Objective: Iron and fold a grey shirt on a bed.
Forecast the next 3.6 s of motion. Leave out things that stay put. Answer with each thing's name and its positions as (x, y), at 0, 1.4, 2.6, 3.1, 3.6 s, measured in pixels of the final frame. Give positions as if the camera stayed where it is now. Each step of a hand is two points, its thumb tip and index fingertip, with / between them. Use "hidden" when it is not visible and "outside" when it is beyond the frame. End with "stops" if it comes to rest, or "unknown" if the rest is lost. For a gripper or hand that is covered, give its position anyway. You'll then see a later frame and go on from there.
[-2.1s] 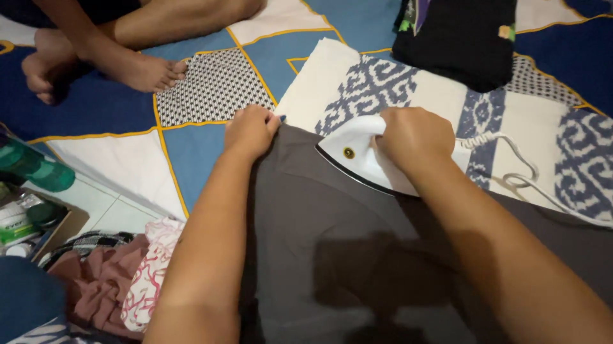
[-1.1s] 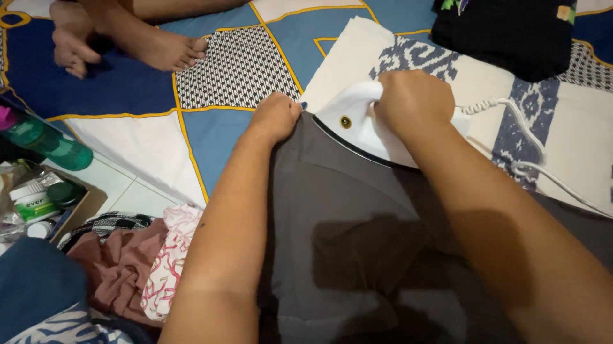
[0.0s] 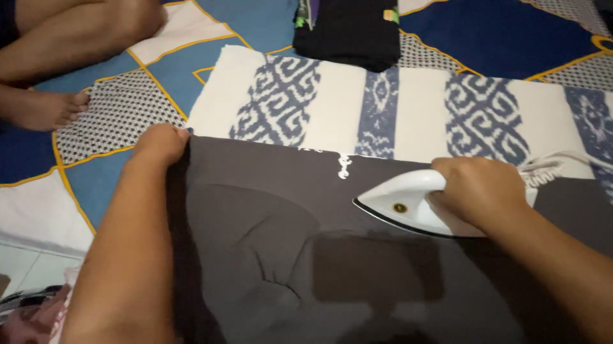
white clothes iron: (436, 205) outside outside stops
grey t-shirt: (354, 248) (377, 242) (390, 244) (386, 241) (414, 220)
left hand: (187, 127)/(177, 134) (341, 239)/(343, 195) (248, 163)/(224, 146) (202, 130)/(184, 119) (244, 61)/(224, 49)
right hand: (431, 197)/(435, 189) outside outside unknown

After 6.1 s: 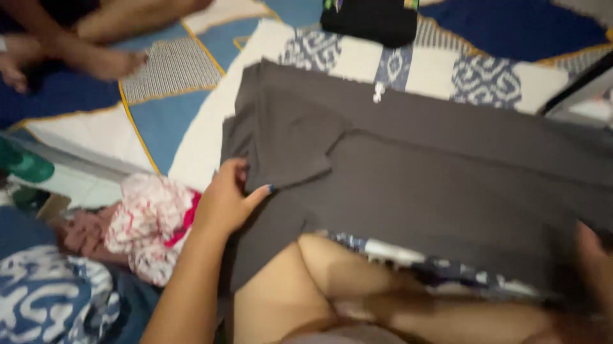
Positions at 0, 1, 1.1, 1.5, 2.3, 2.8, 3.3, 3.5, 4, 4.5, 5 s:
grey t-shirt: (402, 182) (398, 192) (399, 193) (388, 195) (389, 182) (389, 182) (400, 179) (398, 178) (376, 187) stops
left hand: (261, 188)/(243, 166) (236, 195)/(230, 195) (240, 206)/(234, 206) (255, 221)/(254, 216) (275, 149)/(272, 131) (270, 133)/(261, 113) (221, 144)/(210, 153) (215, 148)/(205, 153) (198, 184)/(192, 201) unknown

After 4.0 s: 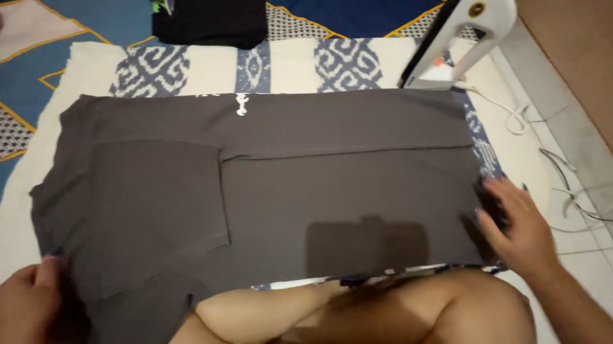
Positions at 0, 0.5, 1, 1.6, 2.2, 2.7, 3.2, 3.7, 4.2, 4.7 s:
white clothes iron: (455, 40) (455, 40) (455, 40) (455, 40) (455, 40) (470, 38) (456, 123) (404, 203) (344, 201) (326, 180)
right hand: (469, 228)/(474, 187) (447, 191)/(477, 165) (430, 181)/(449, 154) (393, 210)/(418, 165) (507, 188)/(505, 171) (496, 44)/(500, 43) (473, 135)/(475, 114) (408, 199)/(408, 179) (338, 199)/(342, 181) (311, 177)/(317, 159)

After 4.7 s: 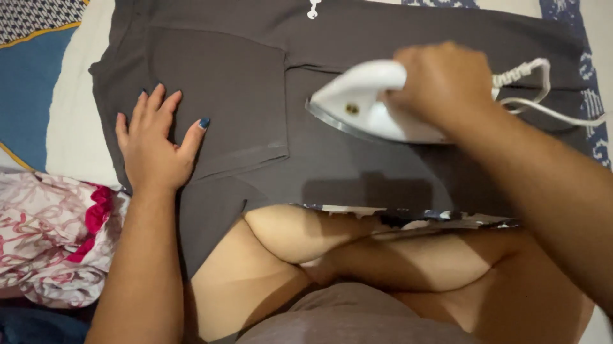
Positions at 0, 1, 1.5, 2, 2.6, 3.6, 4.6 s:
white clothes iron: (393, 105) (352, 168) (460, 184) (425, 185) (392, 157) (372, 94) outside
left hand: (203, 125)/(178, 95) (202, 120)/(179, 88) (201, 122)/(178, 90) (200, 121)/(178, 89) (200, 122)/(175, 91) (195, 121)/(172, 89) (181, 112)/(161, 83)
right hand: (381, 98)/(392, 78) (346, 169)/(345, 159) (449, 198)/(448, 178) (413, 202)/(402, 188) (393, 159)/(387, 146) (368, 80)/(374, 69) (552, 222)/(552, 201)

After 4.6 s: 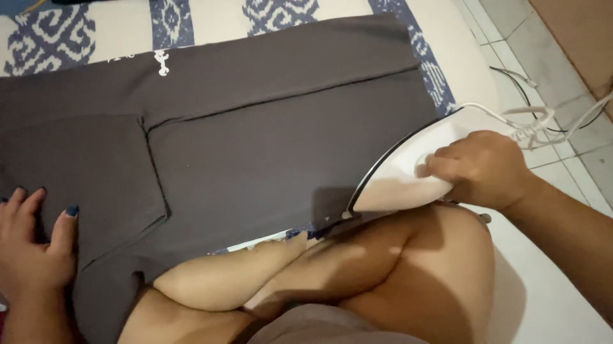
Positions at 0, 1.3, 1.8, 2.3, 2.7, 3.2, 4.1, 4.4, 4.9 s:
white clothes iron: (431, 162) (258, 162) (124, 141) (80, 155) (68, 175) (83, 216) (119, 215) (130, 186) (74, 147)
grey t-shirt: (211, 153) (211, 153) (193, 176) (172, 180) (160, 181) (156, 178) (139, 174) (152, 172) (165, 167)
left hand: (70, 214)/(38, 194) (46, 219)/(8, 201) (71, 268)/(77, 291) (86, 276)/(96, 284) (84, 281)/(95, 283) (88, 281)/(98, 281) outside (59, 277)/(86, 286) (88, 284)/(98, 293)
right hand: (435, 189)/(427, 172) (253, 152)/(261, 146) (108, 122)/(121, 103) (41, 147)/(51, 124) (35, 170)/(45, 149) (68, 214)/(61, 195) (107, 219)/(100, 215) (131, 184)/(126, 167) (31, 138)/(37, 113)

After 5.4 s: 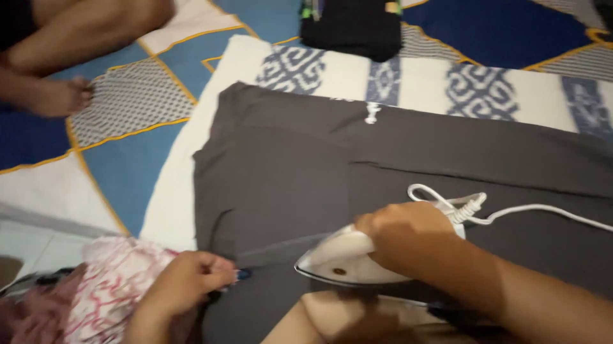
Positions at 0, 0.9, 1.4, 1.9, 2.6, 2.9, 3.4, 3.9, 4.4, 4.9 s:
white clothes iron: (375, 250) outside outside outside (597, 135) stops
grey t-shirt: (393, 205) (385, 198) (385, 198) (397, 215) (402, 212) (386, 201) (377, 198) (386, 184) (384, 187) (386, 194)
left hand: (232, 277)/(233, 275) (281, 208)/(265, 175) (279, 209)/(257, 180) (247, 249)/(227, 266) (317, 161)/(306, 143) (324, 164)/(308, 138) (327, 153)/(311, 130) (292, 113)/(279, 91) (297, 114)/(280, 94) (303, 114)/(285, 91)
right hand: (374, 247)/(364, 234) outside outside unknown

